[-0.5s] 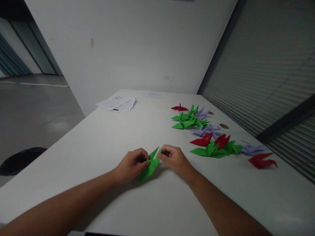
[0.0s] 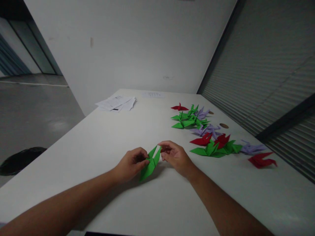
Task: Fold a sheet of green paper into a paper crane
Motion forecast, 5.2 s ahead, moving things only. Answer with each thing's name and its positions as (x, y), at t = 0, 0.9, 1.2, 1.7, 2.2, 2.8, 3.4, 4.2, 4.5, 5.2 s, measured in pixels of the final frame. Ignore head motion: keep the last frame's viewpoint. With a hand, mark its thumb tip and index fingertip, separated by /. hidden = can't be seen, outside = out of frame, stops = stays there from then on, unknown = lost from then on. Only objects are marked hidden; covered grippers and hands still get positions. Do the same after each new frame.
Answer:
green paper crane: (151, 165) (150, 166) (150, 163) (149, 163) (147, 159) (147, 157) (148, 157) stops
left hand: (149, 162)/(147, 160) (149, 163)/(147, 161) (149, 159)/(146, 159) (148, 160)/(145, 158) (148, 155)/(142, 150) (146, 153)/(145, 152) (148, 155)/(147, 156) (147, 156)/(145, 157) (144, 157)/(142, 155) (139, 161)/(144, 159)
right hand: (161, 154)/(158, 146) (162, 156)/(162, 158) (160, 153)/(158, 153) (157, 150)/(162, 148) (160, 148)/(159, 146) (153, 160)/(154, 153) (151, 163)/(150, 152) (157, 165)/(150, 149) (162, 157)/(158, 152) (157, 167)/(154, 162)

